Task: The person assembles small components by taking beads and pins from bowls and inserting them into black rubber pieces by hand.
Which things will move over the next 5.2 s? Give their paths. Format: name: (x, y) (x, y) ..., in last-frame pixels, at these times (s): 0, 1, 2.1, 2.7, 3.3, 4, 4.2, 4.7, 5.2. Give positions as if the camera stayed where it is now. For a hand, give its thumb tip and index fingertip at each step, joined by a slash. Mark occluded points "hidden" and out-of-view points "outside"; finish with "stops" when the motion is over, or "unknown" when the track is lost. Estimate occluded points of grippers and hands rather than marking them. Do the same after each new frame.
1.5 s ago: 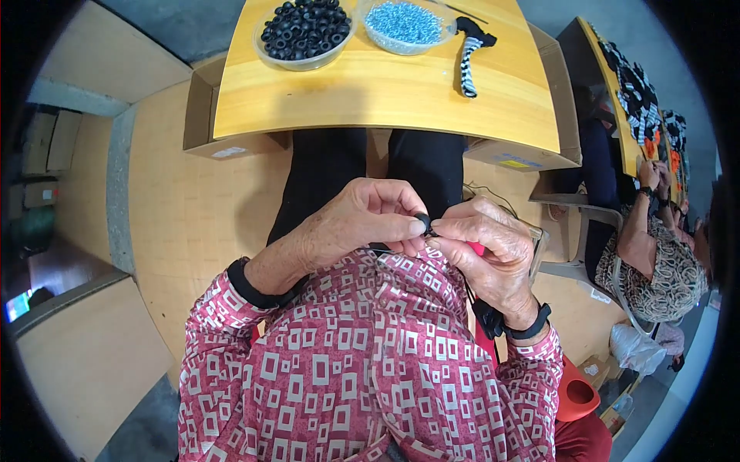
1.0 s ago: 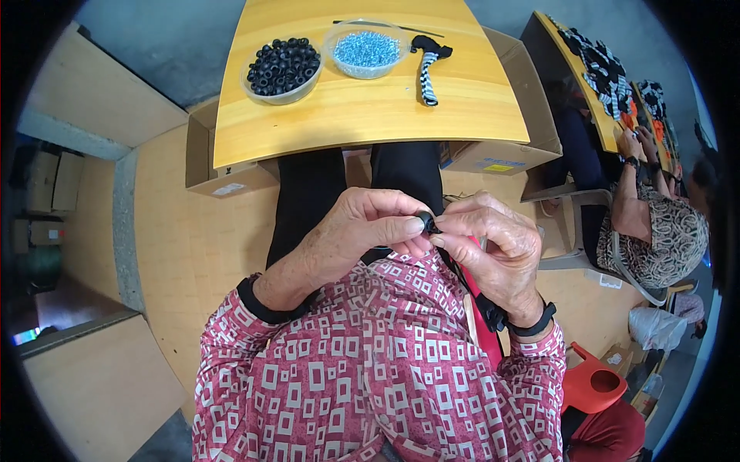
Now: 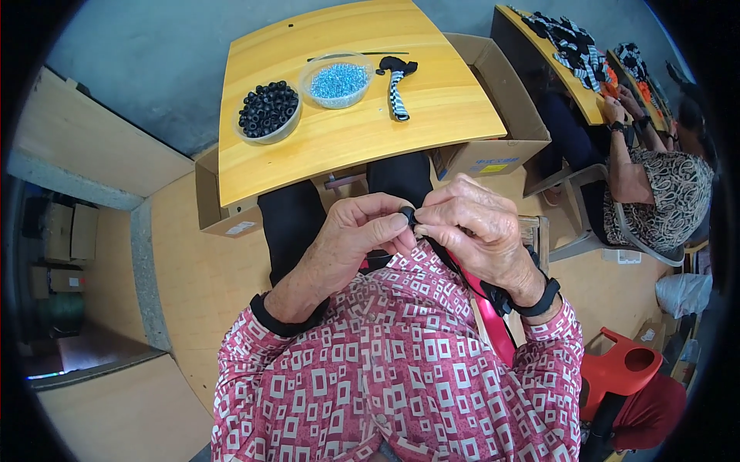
round black rubber socket: (407, 215) (400, 212) (394, 278) (390, 258) (390, 270) (387, 267) (388, 271) (385, 255) (386, 258)
left hand: (401, 220)/(415, 217) (396, 217)/(407, 214) (389, 273)/(392, 276) (385, 254)/(392, 256) (386, 267)/(387, 273) (382, 259)/(386, 266) (383, 264)/(386, 271) (380, 254)/(387, 257) (381, 258)/(386, 262)
right hand: (429, 230)/(428, 221) (419, 226)/(419, 216) (402, 285)/(388, 268) (395, 271)/(390, 251) (393, 279)/(396, 264) (392, 269)/(387, 253) (389, 276)/(388, 260) (387, 271)/(388, 251) (390, 276)/(387, 252)

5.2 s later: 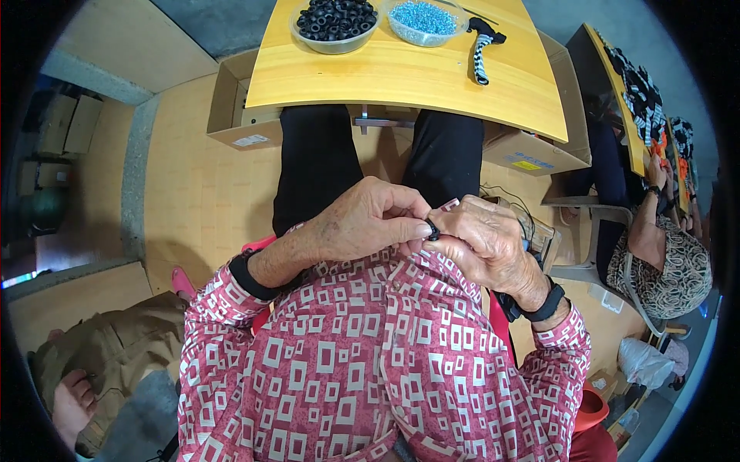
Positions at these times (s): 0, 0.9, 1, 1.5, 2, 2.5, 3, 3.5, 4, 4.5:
round black rubber socket: (431, 230) (442, 221) (439, 222) (420, 161) (420, 89) (416, 92) (426, 103) (429, 116) (389, 119) (388, 162)
small black plug: hidden hidden hidden hidden (440, 70) (449, 78) (447, 78) (456, 81) (447, 79) (441, 78)
left hand: (426, 228)/(427, 233) (433, 215)/(440, 210) (431, 217)/(438, 211) (413, 156)/(428, 154) (404, 89)/(420, 87) (402, 90)/(413, 88) (417, 109)/(421, 98) (421, 128)/(420, 102) (387, 133)/(381, 105) (382, 179)/(380, 148)
right hand: (431, 251)/(437, 224) (439, 243)/(444, 216) (435, 242)/(440, 217) (430, 174)/(423, 144) (450, 77)/(439, 77) (463, 80)/(444, 83) (457, 85)/(449, 80) (470, 86)/(449, 85) (425, 85)/(434, 81) (447, 79)/(447, 83)

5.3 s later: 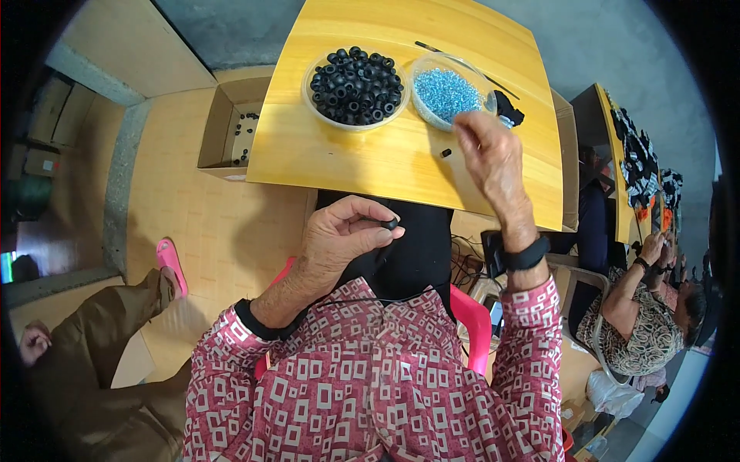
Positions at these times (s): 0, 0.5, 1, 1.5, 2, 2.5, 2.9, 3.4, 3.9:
round black rubber socket: (390, 223) (401, 216) (442, 166) (393, 197) (400, 196) (418, 162) hidden hidden hidden
tiny blue bead with wire pins: hidden hidden hidden (460, 90) (466, 91) (468, 93) (465, 103) (453, 106) (454, 110)
left hand: (385, 236)/(386, 214) (386, 223)/(389, 211) (442, 151)/(455, 148) (416, 196)/(424, 184) (416, 201)/(424, 183) (430, 165)/(438, 156) (456, 107)/(460, 105) (445, 105)/(444, 104) (439, 106)/(447, 118)
right hand: (456, 131)/(457, 123) (431, 102)/(428, 94) (455, 70)/(459, 69) (466, 96)/(467, 91) (468, 98)/(465, 99) (476, 93)/(469, 90) (475, 103)/(467, 97) (461, 111)/(460, 110) (462, 114)/(463, 110)

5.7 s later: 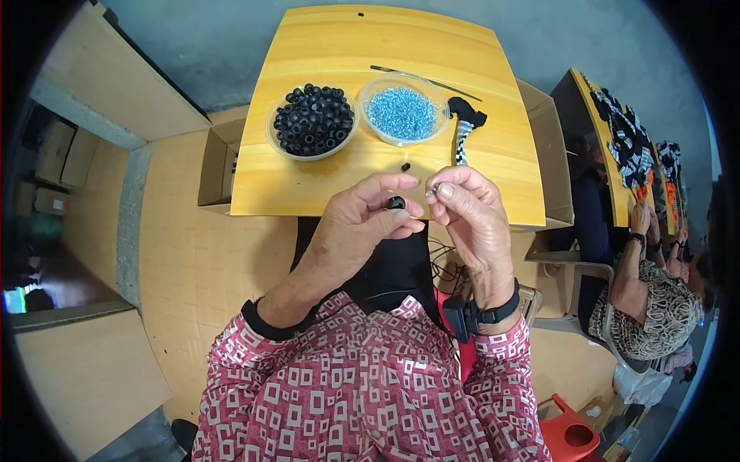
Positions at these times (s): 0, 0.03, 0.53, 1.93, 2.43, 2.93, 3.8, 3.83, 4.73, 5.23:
round black rubber socket: (395, 203) (397, 205) (423, 222) (419, 211) (418, 211) (415, 209) (386, 210) (386, 209) (397, 211) (406, 214)
small black plug: (406, 166) (406, 166) (406, 166) (406, 166) (406, 166) (406, 166) hidden hidden (426, 215) (434, 216)
tiny blue bead with wire pins: (434, 189) (432, 194) (444, 224) (427, 223) (430, 215) (422, 213) hidden hidden hidden hidden
left hand: (410, 216)/(415, 184) (411, 220)/(416, 187) (425, 235)/(432, 211) (409, 217)/(411, 199) (405, 212)/(411, 205) (400, 210)/(405, 204) (370, 211)/(382, 201) (369, 210)/(382, 200) (381, 214)/(392, 201) (387, 216)/(400, 203)
right hand: (444, 187)/(436, 183) (442, 193)/(435, 189) (449, 229)/(451, 218) (430, 233)/(434, 220) (436, 218)/(440, 208) (430, 227)/(434, 212) (407, 173)/(407, 162) (408, 173)/(407, 162) (430, 225)/(433, 206) (438, 226)/(438, 207)

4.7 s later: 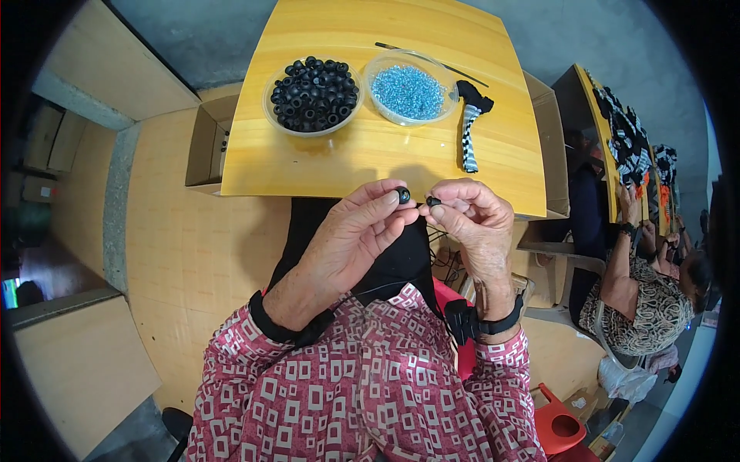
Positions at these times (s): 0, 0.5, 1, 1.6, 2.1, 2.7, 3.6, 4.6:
round black rubber socket: (401, 195) (412, 198) (413, 200) (416, 209) (420, 214) (417, 218) (424, 226) (415, 235)
small black plug: (434, 201) (444, 202) (435, 207) (432, 212) (431, 216) (433, 221) (435, 229) (422, 239)
left hand: (384, 197)/(396, 184) (393, 200)/(405, 187) (394, 200)/(409, 188) (401, 212)/(413, 199) (406, 215)/(417, 203) (410, 221)/(417, 207) (413, 226)/(422, 213) (409, 236)/(415, 224)
right hand: (436, 211)/(440, 191) (446, 213)/(446, 192) (433, 220)/(438, 203) (435, 224)/(439, 209) (435, 228)/(437, 210) (436, 230)/(436, 215) (440, 240)/(442, 228) (428, 248)/(429, 237)

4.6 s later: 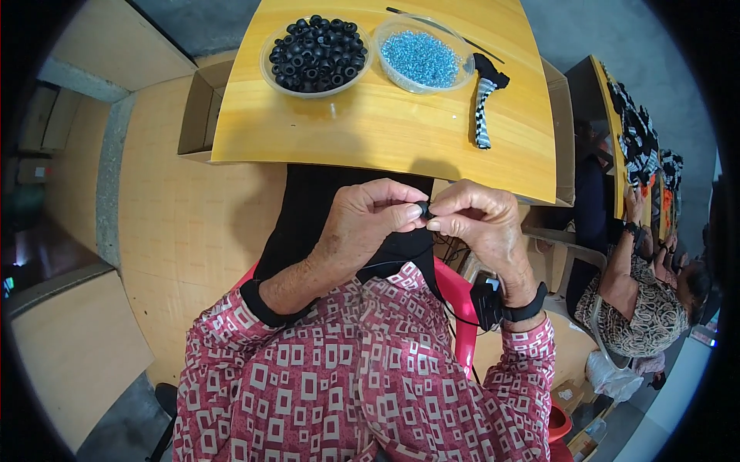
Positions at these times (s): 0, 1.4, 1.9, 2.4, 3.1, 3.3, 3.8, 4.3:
round black rubber socket: (422, 210) (432, 223) (431, 217) (436, 218) (418, 204) (423, 211) (424, 220) (433, 225)
small black plug: (430, 215) hidden hidden (454, 225) (449, 224) (443, 220) (438, 222) (446, 226)
left hand: (416, 211)/(422, 198) (424, 226)/(429, 211) (421, 222)/(428, 204) (423, 218)/(432, 200) (404, 202)/(417, 192) (408, 210)/(421, 199) (412, 219)/(423, 205) (421, 224)/(431, 213)
right hand: (435, 225)/(437, 214) (441, 239)/(450, 229) (441, 234)/(453, 224) (445, 239)/(458, 224) (443, 237)/(458, 222) (439, 234)/(454, 218) (433, 237)/(445, 221) (443, 238)/(451, 222)

